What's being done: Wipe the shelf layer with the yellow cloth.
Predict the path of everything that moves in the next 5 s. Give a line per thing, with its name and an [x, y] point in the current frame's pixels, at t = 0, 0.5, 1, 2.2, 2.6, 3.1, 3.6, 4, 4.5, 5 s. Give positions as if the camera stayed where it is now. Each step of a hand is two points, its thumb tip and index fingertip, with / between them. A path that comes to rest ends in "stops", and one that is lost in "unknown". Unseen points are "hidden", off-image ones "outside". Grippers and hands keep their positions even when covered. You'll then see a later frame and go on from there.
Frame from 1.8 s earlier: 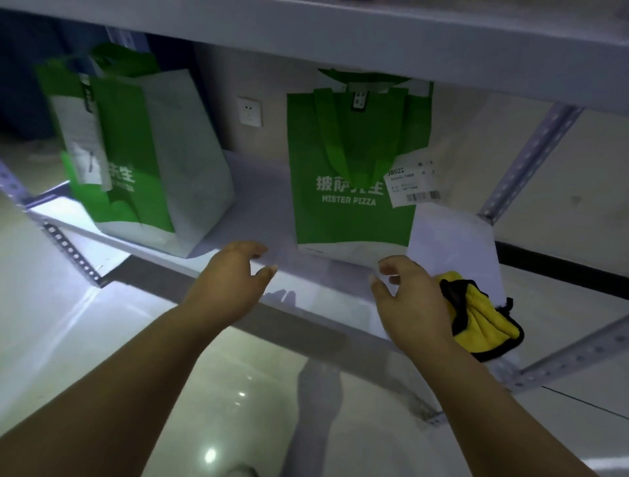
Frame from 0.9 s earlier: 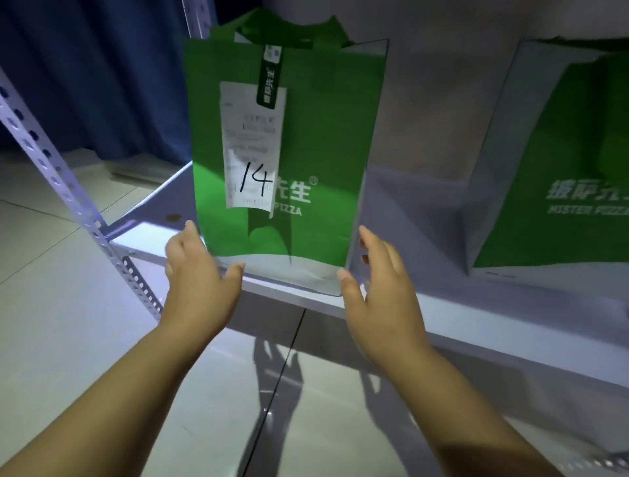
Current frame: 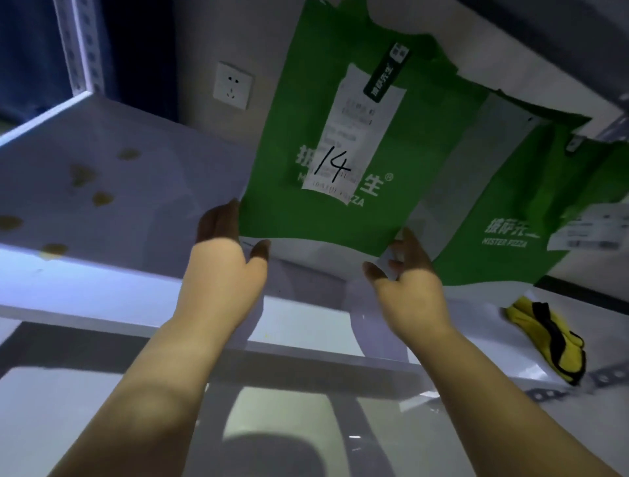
green pizza bag marked 14: [354, 148] [344, 180] stops
yellow cloth with black trim: [548, 336] [548, 336] [528, 321] [434, 369] [284, 350] [137, 291] [118, 277] [128, 215] [95, 247] [29, 228]
left hand: [259, 241]/[234, 197] [356, 294]/[352, 268] [489, 347]/[482, 332] [424, 372]/[406, 352] [171, 333]/[174, 310] outside outside outside outside outside
right hand: [364, 260]/[396, 225] [441, 321]/[440, 307] [564, 333]/[566, 324] [473, 367]/[478, 330] [288, 356]/[293, 298] [84, 284]/[87, 240] [25, 293]/[23, 242] [74, 214]/[70, 181] [42, 260]/[19, 220] outside

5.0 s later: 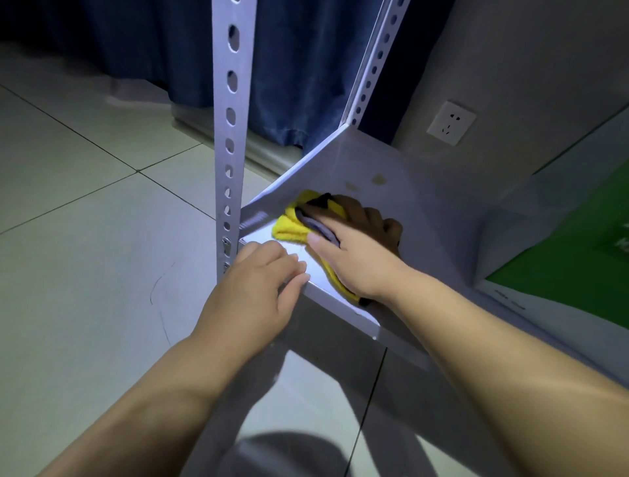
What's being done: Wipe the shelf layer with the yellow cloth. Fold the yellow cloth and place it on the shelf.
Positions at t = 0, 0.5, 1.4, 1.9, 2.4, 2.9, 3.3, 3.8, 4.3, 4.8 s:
yellow cloth with black trim: [314, 228] [340, 245] [348, 180] [372, 190] [378, 206] [375, 276] [385, 312] [443, 328] hidden hidden
left hand: [301, 275]/[301, 275] [297, 278]/[297, 278] [315, 225]/[304, 230] [313, 226]/[297, 246] [296, 239]/[289, 262] [297, 244]/[293, 254] [313, 259]/[313, 265] [366, 267]/[363, 259] unknown
right hand: [308, 228]/[296, 199] [333, 252]/[319, 225] [335, 173]/[335, 158] [364, 189]/[364, 169] [373, 204]/[372, 183] [369, 292]/[365, 250] [381, 345]/[364, 304] [440, 331]/[432, 291] unknown

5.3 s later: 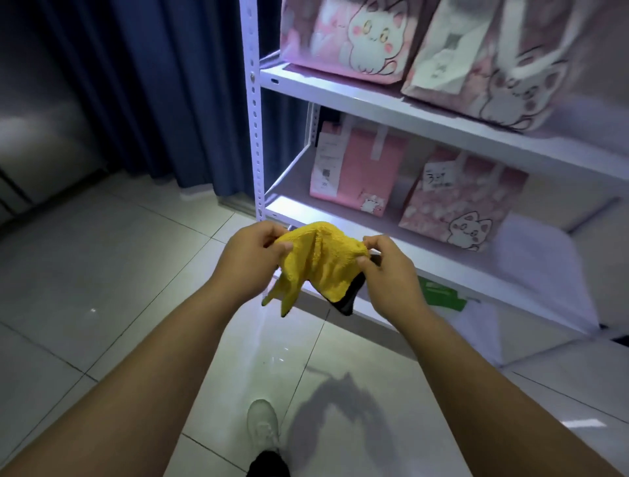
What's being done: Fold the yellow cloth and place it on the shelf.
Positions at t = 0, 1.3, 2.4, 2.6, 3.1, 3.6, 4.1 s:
yellow cloth with black trim: [317, 263] outside outside outside outside outside outside
left hand: [289, 238]/[293, 244] outside [613, 350]/[606, 330] outside outside outside outside
right hand: [359, 252]/[357, 249] outside outside outside outside outside outside

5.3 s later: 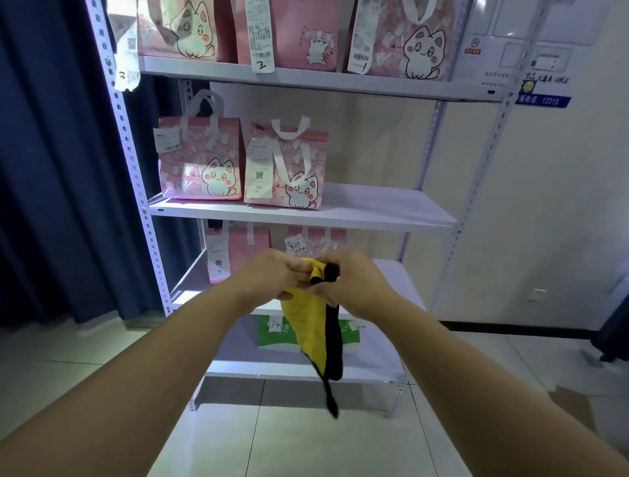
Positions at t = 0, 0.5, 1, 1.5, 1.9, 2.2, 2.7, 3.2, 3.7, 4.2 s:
yellow cloth with black trim: [314, 315] [314, 298] [313, 277] [369, 260] [398, 198] [396, 150] [383, 195] [384, 199] [383, 203] [398, 207]
left hand: [301, 279]/[323, 273] [287, 298]/[283, 273] [290, 230]/[296, 227] [345, 221]/[346, 222] [375, 177]/[379, 174] [378, 138]/[380, 136] [367, 203]/[368, 200] [372, 187]/[366, 184] [371, 195]/[369, 188] [384, 204]/[384, 202]
right hand: [311, 289]/[312, 280] [334, 250]/[320, 245] [375, 245]/[360, 248] [416, 230]/[406, 229] [436, 185]/[429, 182] [430, 150]/[425, 144] [414, 210]/[407, 204] [409, 194]/[407, 193] [394, 204]/[386, 198] [405, 209]/[407, 212]

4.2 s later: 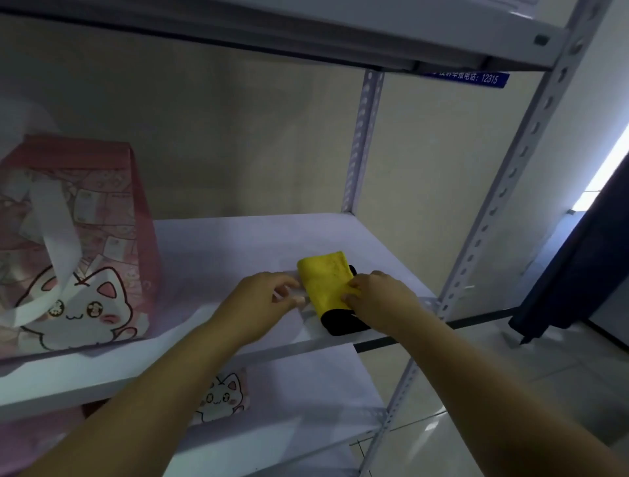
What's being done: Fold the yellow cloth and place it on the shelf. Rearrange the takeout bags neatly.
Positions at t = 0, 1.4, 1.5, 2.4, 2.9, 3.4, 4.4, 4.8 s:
yellow cloth with black trim: [331, 290] [427, 310] stops
pink cat bag marked 1: outside outside outside outside outside outside [341, 260] [281, 260]
left hand: [305, 297]/[303, 287] [323, 247]/[320, 234] [315, 232]/[312, 220] unknown
right hand: [345, 290]/[348, 287] [389, 211]/[383, 200] [393, 193]/[384, 188] outside outside outside [489, 317]/[563, 198] [361, 296]/[370, 256]

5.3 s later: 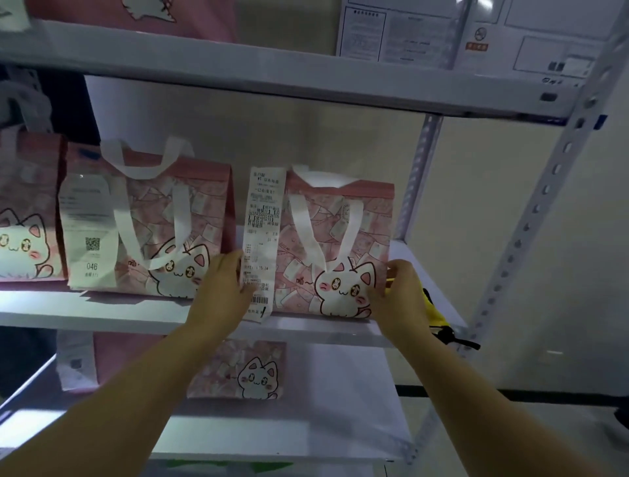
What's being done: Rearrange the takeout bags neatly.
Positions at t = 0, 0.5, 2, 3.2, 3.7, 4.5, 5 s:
left hand: [256, 284]/[246, 252] [208, 256]/[196, 228] outside unknown
right hand: [367, 281]/[382, 267] [337, 249]/[354, 225] outside outside unknown

